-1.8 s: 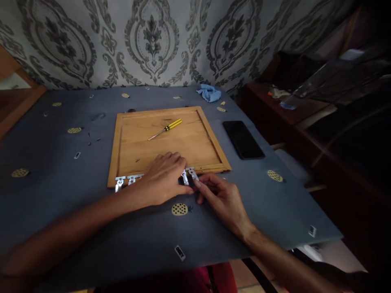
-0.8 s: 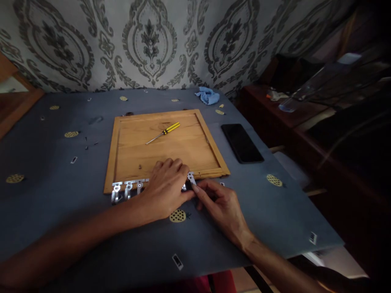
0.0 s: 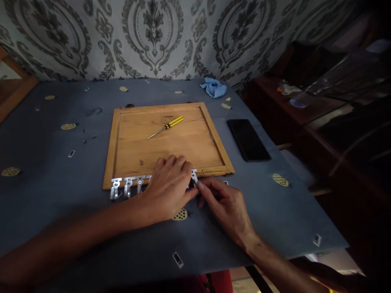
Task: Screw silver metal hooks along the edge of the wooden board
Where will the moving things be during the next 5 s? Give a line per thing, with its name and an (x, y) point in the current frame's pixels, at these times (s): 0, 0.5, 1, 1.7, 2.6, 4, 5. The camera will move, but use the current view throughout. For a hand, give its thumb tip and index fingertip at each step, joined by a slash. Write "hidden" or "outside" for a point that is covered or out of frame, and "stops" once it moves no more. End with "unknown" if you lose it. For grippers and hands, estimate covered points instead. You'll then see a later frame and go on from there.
left hand: (196, 186)/(188, 175) (198, 188)/(189, 176) (199, 189)/(190, 176) (198, 188)/(190, 176) (198, 187)/(189, 176) (196, 195)/(184, 175) (142, 156)/(145, 161)
right hand: (198, 183)/(197, 194) (206, 185)/(194, 178) (205, 188)/(192, 179) (205, 187)/(192, 179) (206, 189)/(191, 177) (204, 191)/(192, 183) (203, 190)/(192, 184)

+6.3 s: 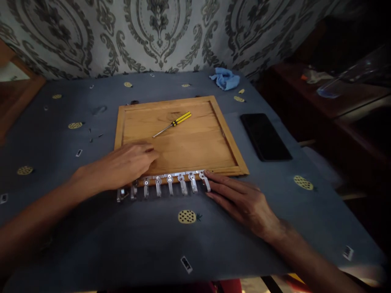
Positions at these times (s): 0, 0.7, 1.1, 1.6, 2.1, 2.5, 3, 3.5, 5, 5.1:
left hand: (150, 160)/(152, 166) (203, 166)/(205, 169) (201, 168)/(203, 171) (204, 171)/(204, 172) (204, 170)/(203, 171) (206, 171)/(205, 171) (203, 171)/(203, 174) (200, 169)/(201, 175) (207, 157)/(211, 167) (205, 156)/(207, 166)

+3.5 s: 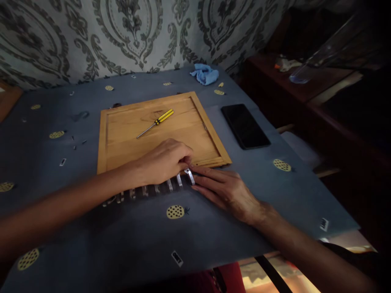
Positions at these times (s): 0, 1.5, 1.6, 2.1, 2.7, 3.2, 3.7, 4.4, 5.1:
left hand: (184, 164)/(184, 170) (189, 152)/(193, 161) (187, 151)/(189, 160) (195, 160)/(190, 166) (193, 160)/(192, 167) (184, 163)/(186, 165) (186, 168)/(188, 170) stops

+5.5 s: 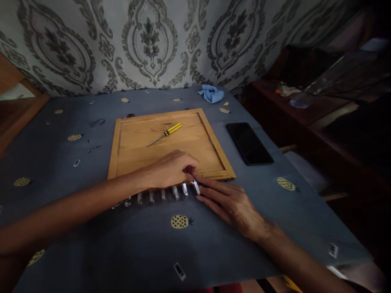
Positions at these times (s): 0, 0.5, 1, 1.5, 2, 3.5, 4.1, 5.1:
left hand: (189, 178)/(189, 181) (190, 184)/(192, 172) (198, 197)/(195, 168) (196, 193)/(194, 166) (196, 193)/(194, 159) stops
right hand: (201, 196)/(193, 190) (200, 196)/(192, 190) (202, 197)/(191, 190) (206, 195)/(191, 188) (192, 177)/(188, 177) (194, 177)/(192, 179) stops

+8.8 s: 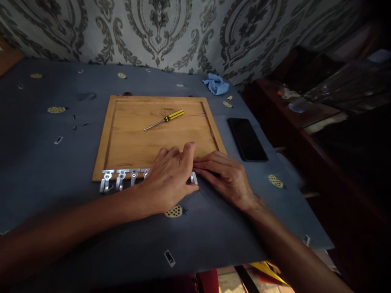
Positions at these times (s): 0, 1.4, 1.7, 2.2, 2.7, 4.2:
left hand: (193, 183)/(197, 151) (193, 186)/(194, 151) (190, 190)/(192, 152) (193, 187)/(195, 154) (187, 190)/(191, 150) (193, 185)/(197, 151)

